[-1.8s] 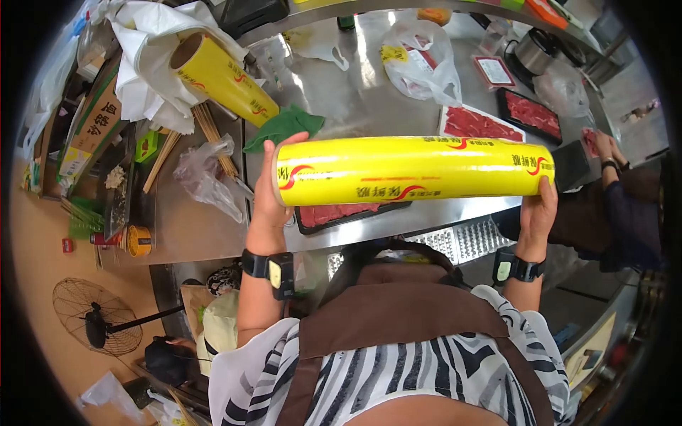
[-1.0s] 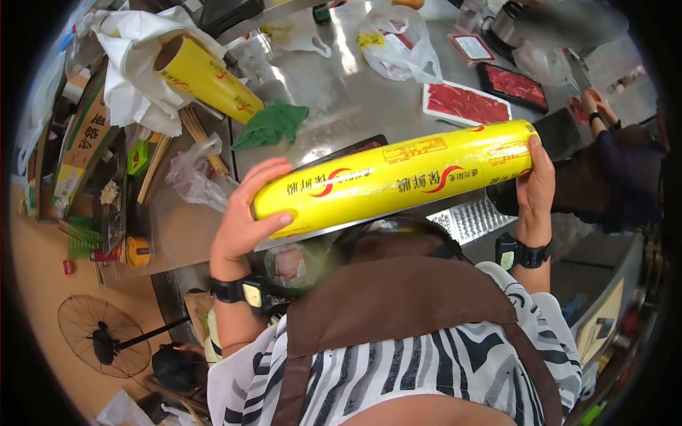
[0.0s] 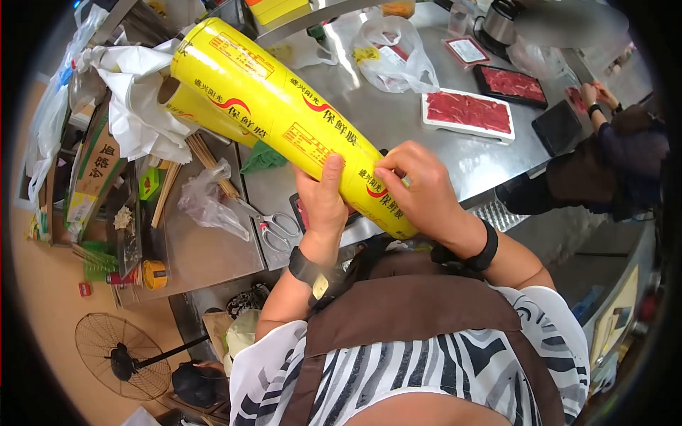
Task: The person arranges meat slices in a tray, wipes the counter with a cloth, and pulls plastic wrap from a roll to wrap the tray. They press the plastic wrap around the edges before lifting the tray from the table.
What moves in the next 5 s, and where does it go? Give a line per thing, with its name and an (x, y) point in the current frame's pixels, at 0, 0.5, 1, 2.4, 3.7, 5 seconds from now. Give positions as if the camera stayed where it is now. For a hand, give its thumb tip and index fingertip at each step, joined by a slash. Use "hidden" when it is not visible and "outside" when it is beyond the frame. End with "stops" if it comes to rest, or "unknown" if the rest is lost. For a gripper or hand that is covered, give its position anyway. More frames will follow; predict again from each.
yellow plastic wrap roll: (298, 128) (295, 120) (277, 119) (303, 129) (318, 122) (414, 172)
left hand: (326, 156)/(320, 135) (339, 158)/(322, 141) (323, 153)/(308, 138) (377, 180)/(333, 151) (364, 181)/(339, 143) (375, 186)/(405, 192)
right hand: (383, 172)/(383, 164) (387, 160)/(389, 142) (380, 150)/(378, 133) (304, 108)/(311, 82) (388, 35)/(358, 34) (480, 118)/(477, 123)

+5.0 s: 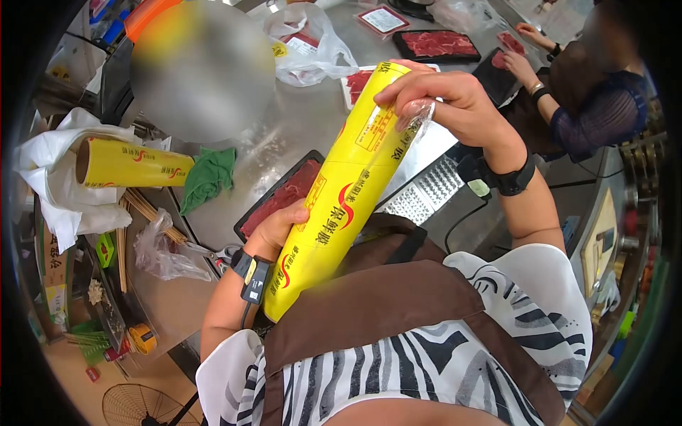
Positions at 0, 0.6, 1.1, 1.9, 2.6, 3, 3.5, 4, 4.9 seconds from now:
yellow plastic wrap roll: (343, 186) (325, 241) (325, 243) (322, 212) (324, 215) (305, 221) (321, 213) (325, 215) (318, 212)
black tray of sliced meat: (282, 199) (282, 199) (282, 199) (282, 199) (299, 171) (304, 168) stops
left hand: (306, 210)/(343, 199) (284, 254)/(294, 255) (270, 259)/(263, 258) (278, 261)/(268, 243) (280, 260)/(271, 244) (277, 256)/(267, 238) (308, 229)/(304, 202) (348, 192)/(345, 182) (297, 223)/(293, 219)
right hand: (407, 110)/(404, 115) (400, 177)/(398, 184) (386, 176)/(382, 181) (400, 181)/(380, 170) (331, 177)/(347, 159) (352, 209)/(326, 188) (387, 180)/(377, 170) (380, 155)/(378, 160) (387, 148)/(384, 154)

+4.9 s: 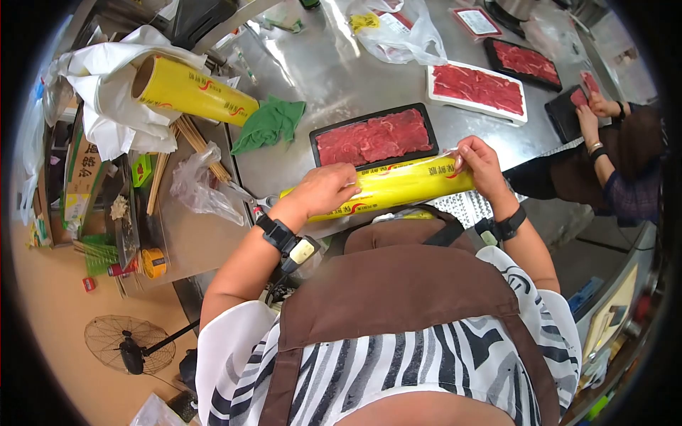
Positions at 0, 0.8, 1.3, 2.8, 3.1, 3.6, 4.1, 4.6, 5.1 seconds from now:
yellow plastic wrap roll: (378, 187) (378, 197) (376, 200) (361, 199) (363, 198) (360, 214) (355, 227) (333, 238) (349, 235)
left hand: (353, 192)/(350, 187) (325, 195)/(324, 193) (311, 207)/(306, 206) (257, 216)/(257, 215) (246, 215)/(242, 215) (226, 229)/(221, 231) (194, 248)/(188, 250) (134, 246)/(129, 251) (169, 242)/(162, 245)
right hand: (462, 146)/(457, 151) (459, 144)/(456, 150) (454, 141)/(452, 149) (480, 142)/(473, 146) (495, 142)/(486, 145) (533, 155)/(520, 156) (577, 159)/(558, 154) (647, 149)/(625, 127) (622, 154)/(599, 144)

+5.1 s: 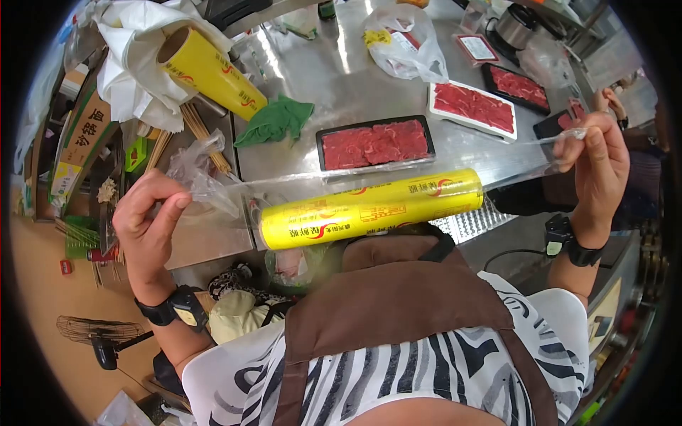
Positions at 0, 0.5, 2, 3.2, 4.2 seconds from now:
yellow plastic wrap roll: (372, 208) (379, 202) (371, 181) (386, 219) (386, 219)
left hand: (187, 194)/(178, 198) (289, 131)/(283, 124) (221, 179)/(222, 172) (320, 126)/(308, 104) (329, 133)/(314, 109)
right hand: (597, 129)/(578, 125) (481, 72)/(474, 80) (540, 106)/(528, 110) (421, 102)/(434, 71) (418, 127)/(415, 102)

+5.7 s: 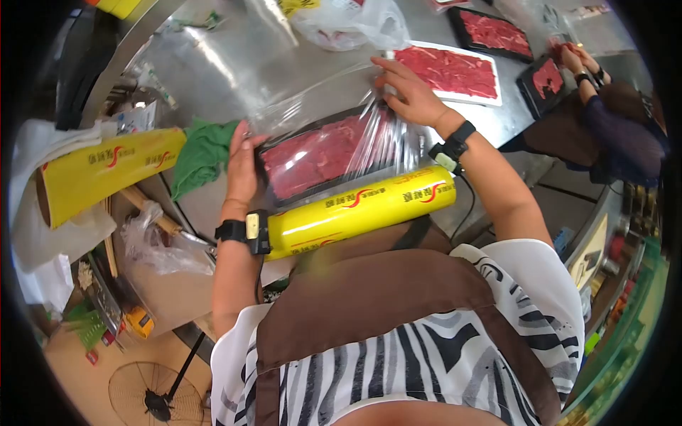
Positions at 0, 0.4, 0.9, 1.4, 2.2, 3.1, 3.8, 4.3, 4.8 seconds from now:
black tray of sliced meat: (328, 152) (328, 152) (328, 152) (328, 152) (328, 152) (328, 152) (321, 175) (316, 174) (315, 170)
left hand: (245, 139)/(246, 124) (215, 141)/(245, 125) (238, 140)/(258, 129) (273, 146)/(268, 126) (265, 156)/(265, 146) (263, 151)/(265, 147) (263, 157)/(265, 162) (248, 167)/(258, 171) (245, 175)/(258, 171)
right hand: (387, 98)/(380, 84) (379, 102)/(369, 87) (383, 105)/(373, 89) (373, 123)/(369, 88) (365, 103)/(361, 94) (365, 97)/(367, 95) (362, 113)/(364, 108) (378, 105)/(382, 113) (378, 106)/(380, 112)

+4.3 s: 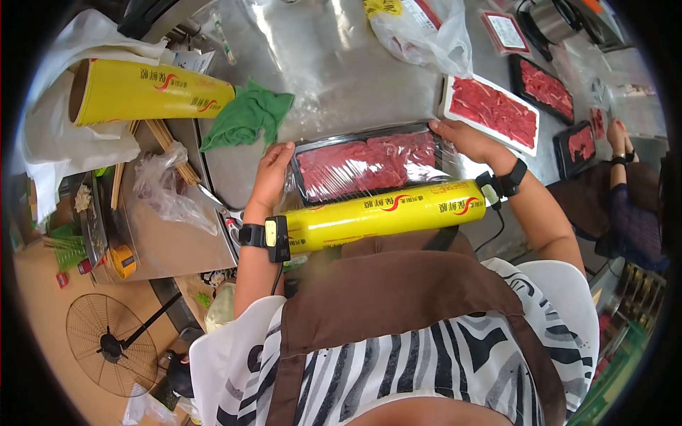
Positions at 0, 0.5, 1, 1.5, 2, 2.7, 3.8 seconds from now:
left hand: (290, 142)/(297, 150) (284, 148)/(296, 150) (285, 161)/(296, 158) (287, 162)/(295, 160) (280, 165)/(282, 166) (308, 154)/(326, 148) (273, 150)/(295, 157)
right hand: (432, 123)/(431, 132) (431, 124)/(428, 131) (429, 127)/(427, 145) (435, 125)/(423, 131) (443, 120)/(429, 123) (449, 121)/(429, 129) (475, 120)/(445, 127)

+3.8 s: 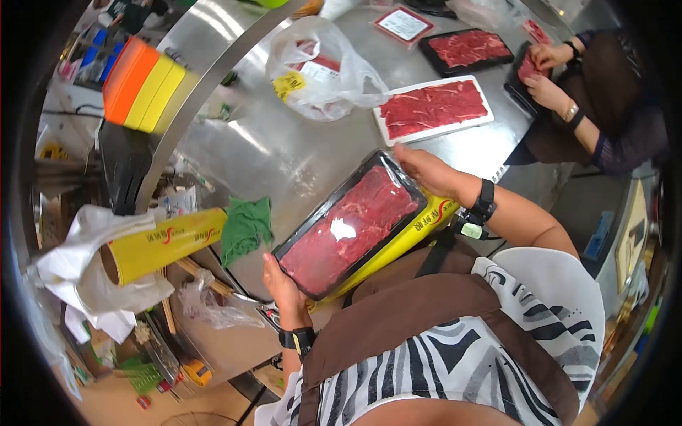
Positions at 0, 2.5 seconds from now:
black tray of sliced meat: (348, 226) (375, 230)
left hand: (264, 252)/(283, 249) (288, 245)/(288, 248)
right hand: (397, 142)/(380, 164) (410, 161)/(404, 172)

